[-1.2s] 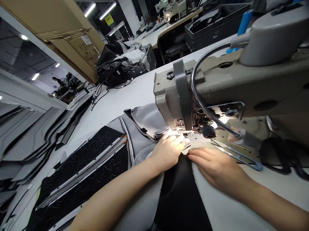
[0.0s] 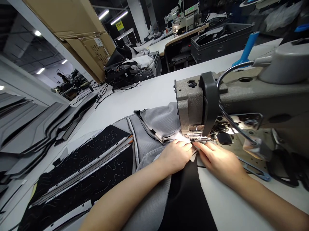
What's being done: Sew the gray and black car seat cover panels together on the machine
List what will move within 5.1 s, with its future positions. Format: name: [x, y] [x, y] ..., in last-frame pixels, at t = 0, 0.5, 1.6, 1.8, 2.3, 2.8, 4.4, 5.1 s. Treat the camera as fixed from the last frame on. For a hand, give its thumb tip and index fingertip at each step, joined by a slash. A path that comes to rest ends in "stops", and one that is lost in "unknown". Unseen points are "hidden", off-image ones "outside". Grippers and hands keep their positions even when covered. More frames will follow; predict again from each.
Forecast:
gray and black car seat cover: [136, 164] [136, 164] [135, 167] [138, 163] [137, 164] [137, 162] [134, 174] [138, 156]
left hand: [190, 154]/[192, 150] [189, 154]/[192, 149] [185, 163]/[187, 164] [184, 164]/[192, 147] [186, 165]/[193, 153] [184, 166]/[194, 146] [180, 148]/[181, 153] [185, 165]/[187, 154]
right hand: [201, 150]/[195, 144] [202, 151]/[195, 144] [189, 189]/[178, 175] [195, 182]/[188, 183] [193, 190]/[180, 180] [196, 190]/[180, 178] unknown

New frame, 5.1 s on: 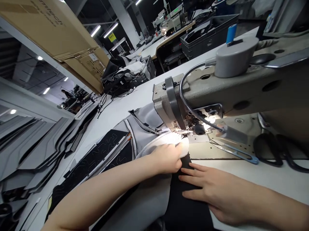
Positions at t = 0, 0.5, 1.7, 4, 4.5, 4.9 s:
gray and black car seat cover: [135, 157] [134, 176] [139, 180] [143, 167] [144, 163] [142, 161]
left hand: [178, 161]/[181, 150] [170, 151]/[182, 141] [180, 160]/[187, 145] [187, 169]/[187, 145] [186, 175]/[187, 149] [190, 168]/[185, 142]
right hand: [203, 201]/[184, 196] [199, 196]/[181, 180] [182, 188]/[172, 176] unknown

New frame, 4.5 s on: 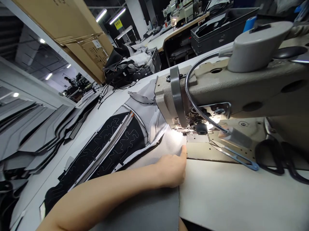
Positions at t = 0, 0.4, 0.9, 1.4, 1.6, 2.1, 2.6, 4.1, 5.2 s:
gray and black car seat cover: [140, 157] [138, 155] [137, 156] [130, 166] [128, 167] [125, 162] [127, 154] [126, 135] [125, 135]
left hand: [180, 173]/[184, 147] [186, 167]/[184, 140] [186, 162]/[184, 139] [180, 229]/[194, 210] [163, 222]/[175, 209] [168, 216]/[178, 185] [174, 184]/[182, 162] [180, 149]/[184, 150] [172, 137]/[174, 138]

